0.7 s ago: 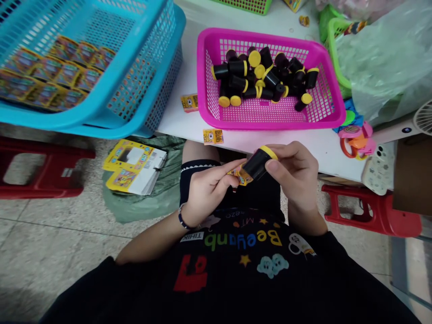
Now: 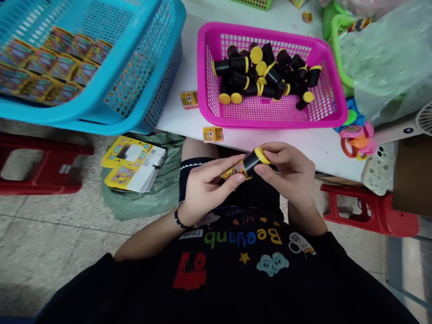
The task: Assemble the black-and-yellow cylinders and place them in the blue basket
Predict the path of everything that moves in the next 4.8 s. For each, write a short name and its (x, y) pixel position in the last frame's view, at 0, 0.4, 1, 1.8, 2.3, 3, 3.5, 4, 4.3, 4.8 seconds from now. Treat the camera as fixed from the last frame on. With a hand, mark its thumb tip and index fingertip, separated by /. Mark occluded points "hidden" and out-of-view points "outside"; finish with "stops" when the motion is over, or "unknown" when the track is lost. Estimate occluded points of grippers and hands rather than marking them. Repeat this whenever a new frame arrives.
black cylinder with yellow cap: (254, 161) (243, 166) (231, 164) (233, 177) (235, 179) (50, 38) hidden hidden hidden hidden
black cylinder with yellow cap: (305, 100) (305, 100) (305, 100) (305, 100) (305, 100) (305, 100) (305, 100) (305, 100) (302, 101) (311, 111)
left hand: (246, 175)/(249, 158) (250, 180)/(235, 147) (250, 178)/(221, 137) unknown
right hand: (253, 171)/(262, 164) (248, 175)/(254, 171) (230, 191)/(230, 164) (228, 196)/(229, 192) (241, 184)/(232, 191) (248, 171)/(244, 166) (262, 171)/(254, 170) (284, 132)/(277, 129) (300, 107)/(297, 95) (303, 117)/(307, 98)

